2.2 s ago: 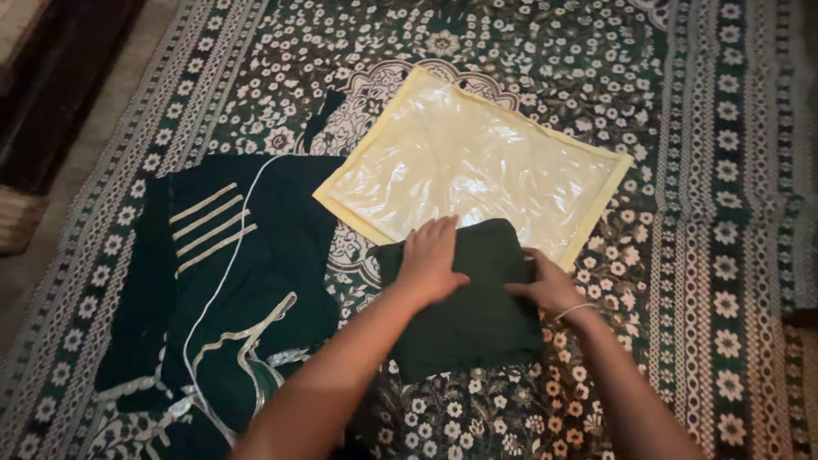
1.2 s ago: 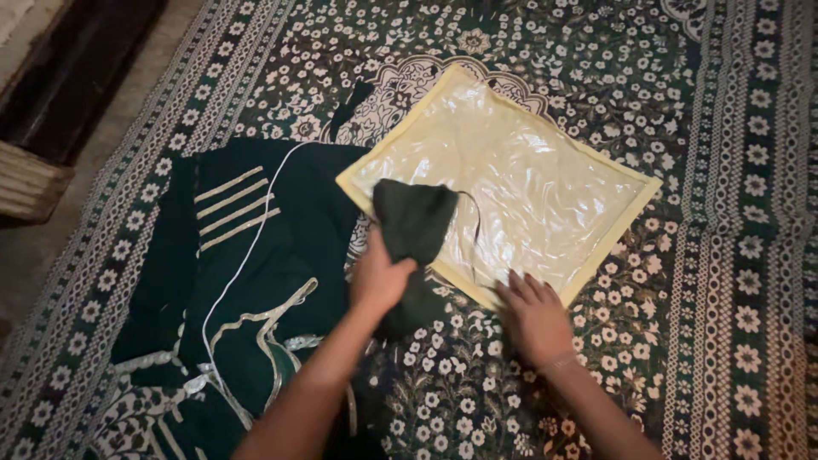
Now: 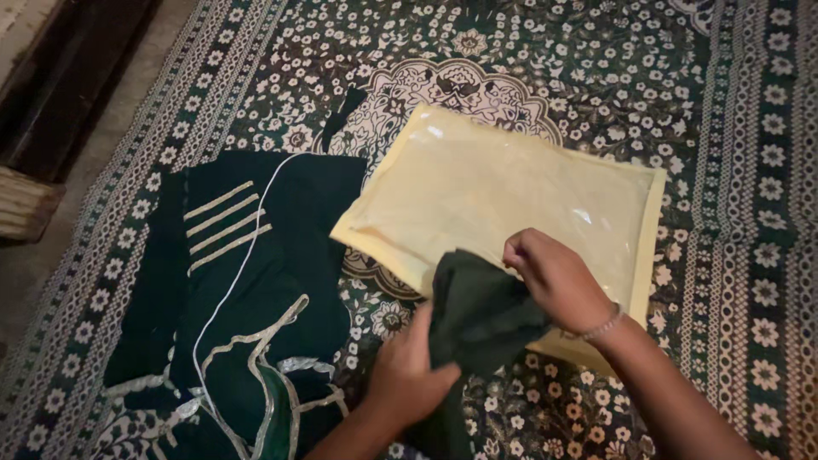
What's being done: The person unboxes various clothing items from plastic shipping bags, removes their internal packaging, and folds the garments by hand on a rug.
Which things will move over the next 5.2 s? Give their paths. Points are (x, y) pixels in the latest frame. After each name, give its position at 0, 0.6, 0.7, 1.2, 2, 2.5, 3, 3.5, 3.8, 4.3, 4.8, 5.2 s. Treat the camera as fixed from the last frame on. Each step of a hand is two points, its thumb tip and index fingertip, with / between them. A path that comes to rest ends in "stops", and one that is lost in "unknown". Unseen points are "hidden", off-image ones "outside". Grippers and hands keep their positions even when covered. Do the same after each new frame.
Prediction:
small folded dark green garment: (476, 326) (446, 260) (440, 256) (441, 233) (482, 217) (479, 226) (459, 214) stops
yellow-edged clear plastic garment bag: (505, 224) (495, 267) (489, 270) (487, 267) (521, 262) (513, 287) stops
green blouse with gold trim: (245, 339) (245, 339) (245, 339) (245, 339) (245, 339) (245, 339) (245, 339) (245, 339) (259, 352) (387, 260) (417, 273) (421, 300)
left hand: (454, 364)/(427, 297) (452, 272)/(450, 222) (451, 270)/(438, 218) (451, 246)/(448, 198) (464, 226)/(465, 188) (500, 252)/(483, 203) (450, 310)/(441, 253) (292, 373)/(220, 313) (247, 339)/(234, 297) (315, 228)/(273, 188) (337, 314)/(344, 274) (292, 373)/(298, 349)
right hand: (515, 260)/(518, 258) (496, 357)/(496, 345) (490, 364)/(494, 352) (574, 380)/(574, 378) (593, 390)/(596, 370) (597, 354)/(648, 323) (451, 270)/(468, 229) (466, 269)/(475, 222) (423, 303)/(422, 269) (464, 233)/(499, 201) (470, 239)/(450, 200) (526, 165)/(528, 155)

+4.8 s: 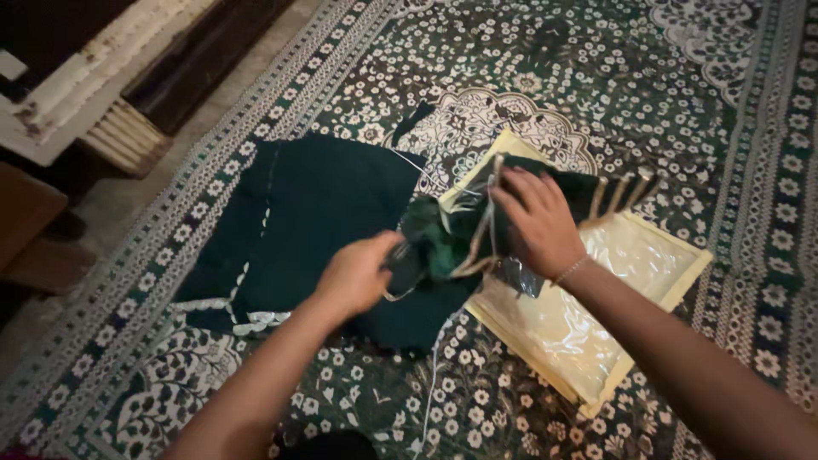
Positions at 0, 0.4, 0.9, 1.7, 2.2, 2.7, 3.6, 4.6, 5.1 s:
green blouse with gold trim: (467, 243) (463, 275) (461, 163) (433, 198) (467, 79) (437, 230) (448, 246) (464, 318) (468, 330)
left hand: (387, 276)/(399, 240) (339, 324)/(346, 306) (413, 137)/(396, 132) (309, 190)/(299, 163) (258, 100)/(277, 83) (329, 275)/(312, 271) (436, 228)/(468, 185) (439, 445)/(457, 438) (460, 246)/(477, 225)
right hand: (516, 220)/(504, 182) (569, 169)/(571, 161) (560, 137)/(581, 81) (612, 131)/(608, 150) (680, 97)/(670, 69) (546, 295)/(561, 276) (463, 225)/(477, 188) (553, 331)/(533, 304) (513, 242)/(491, 217)

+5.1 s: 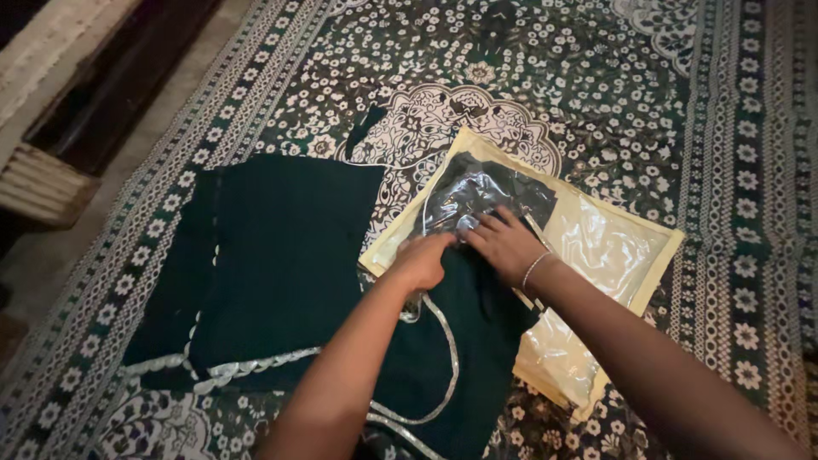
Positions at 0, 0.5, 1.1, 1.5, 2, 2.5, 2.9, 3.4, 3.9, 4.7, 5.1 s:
green blouse with gold trim: (454, 345) (460, 339) (458, 339) (446, 333) (454, 321) (475, 300) (499, 216) (526, 277) (499, 222) (369, 106) (424, 135)
left hand: (438, 258)/(452, 235) (451, 285)/(450, 268) (453, 275)/(459, 248) (428, 270)/(420, 261) (409, 300)/(472, 263) (469, 306)/(470, 220) (504, 219)/(443, 167) (517, 251)/(529, 209) (510, 205)/(515, 184) (311, 80)/(290, 61) (398, 101)/(387, 86)
right hand: (490, 251)/(466, 227) (571, 273)/(562, 258) (560, 285)/(561, 268) (562, 271)/(559, 266) (569, 228)/(567, 206) (547, 222)/(556, 204) (514, 267)/(524, 214) (581, 215)/(572, 191) (537, 216)/(542, 213) (569, 255)/(570, 263) (541, 270)/(554, 223)

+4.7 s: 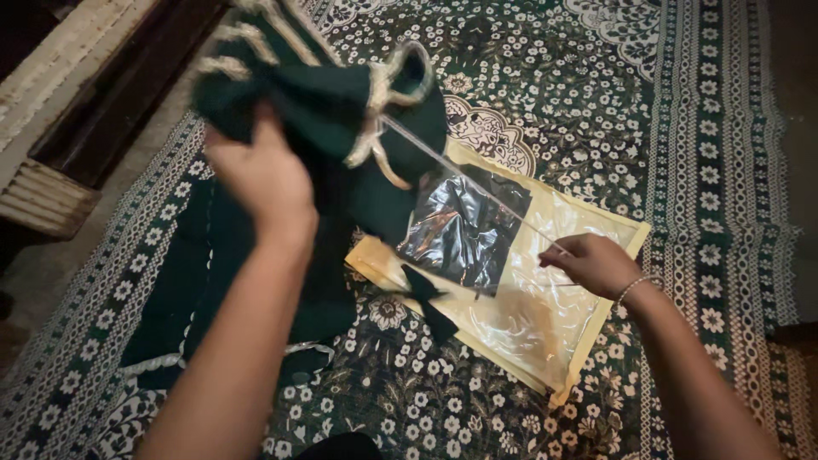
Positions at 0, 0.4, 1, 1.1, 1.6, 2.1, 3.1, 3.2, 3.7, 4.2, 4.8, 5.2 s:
green blouse with gold trim: (339, 121) (391, 147) (432, 160) (440, 166) (491, 305) (495, 321) (503, 343) (502, 345) (494, 348) (496, 351) (519, 301) (537, 263)
left hand: (277, 99)/(256, 82) (363, 116)/(352, 102) (396, 134)/(390, 123) (414, 138)/(408, 127) (459, 268)/(495, 228) (457, 288)/(466, 241) (517, 421)/(522, 400) (523, 422)/(525, 399) (504, 416)/(530, 391) (480, 357)/(467, 367) (376, 333)/(365, 330) (464, 310)/(466, 280)
right hand: (543, 257)/(545, 265) (516, 272)/(527, 226) (426, 333)/(421, 306) (465, 321)/(488, 292) (526, 258)/(526, 225) (540, 279)/(542, 262) (558, 294)/(556, 307) (555, 292)/(556, 308) (537, 283)/(533, 297) (532, 295)/(542, 269) (590, 259)/(575, 236) (542, 262)/(533, 253)

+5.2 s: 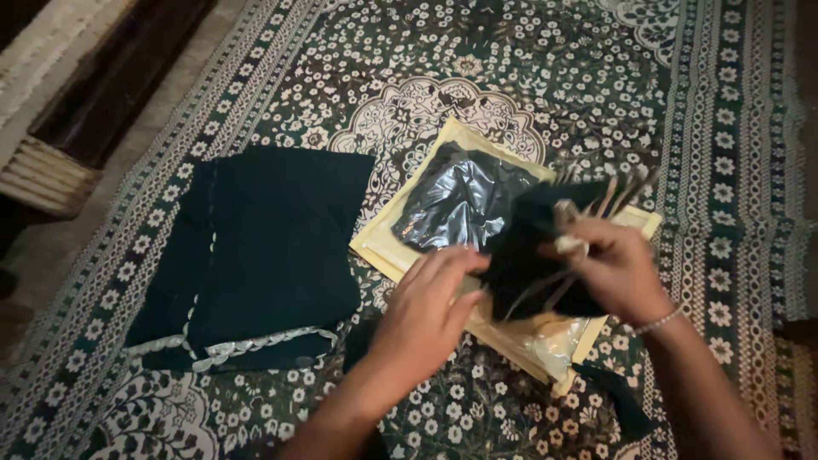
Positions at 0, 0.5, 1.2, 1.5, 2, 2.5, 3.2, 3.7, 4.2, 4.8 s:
green blouse with gold trim: (550, 249) (498, 337) (547, 327) (577, 243) (491, 264) (507, 264) (499, 272) (517, 270) (525, 271) (533, 270)
left hand: (476, 293)/(479, 263) (515, 284)/(494, 270) (461, 337)/(467, 297) (417, 225)/(431, 209) (369, 326)/(390, 313) (409, 284)/(395, 267) (420, 305)/(415, 290) (442, 308)/(424, 288) (479, 328)/(478, 314) (488, 298)/(497, 297)
right hand: (555, 249)/(546, 239) (554, 312)/(536, 280) (612, 272)/(601, 258) (682, 171)/(677, 156) (533, 354)/(514, 343) (535, 357)/(521, 345) (549, 374)/(522, 339) (457, 288)/(448, 280) (501, 309)/(504, 296) (512, 339)/(503, 288)

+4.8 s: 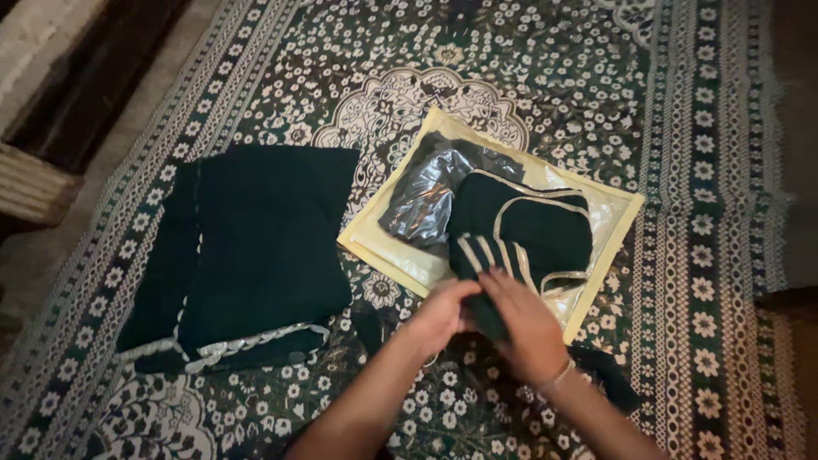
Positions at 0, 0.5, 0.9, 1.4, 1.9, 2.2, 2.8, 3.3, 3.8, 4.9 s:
green blouse with gold trim: (518, 256) (538, 216) (514, 163) (478, 174) (394, 142) (455, 130) (466, 232) (450, 236) (459, 230) (457, 231)
left hand: (474, 286)/(484, 284) (530, 204)/(522, 163) (509, 111)/(512, 94) (459, 110)/(455, 111) (353, 71)/(343, 66) (377, 162)/(403, 129) (536, 264)/(522, 207) (414, 237)/(426, 240) (506, 297)/(493, 240) (432, 329)/(456, 276)
right hand: (496, 327)/(485, 276) (542, 196)/(528, 179) (617, 189)/(625, 103) (565, 189)/(550, 197) (765, 144)/(756, 163) outside/(814, 121) (532, 228)/(532, 239) (599, 253)/(612, 258) (584, 176)/(587, 179) (478, 309)/(475, 285)

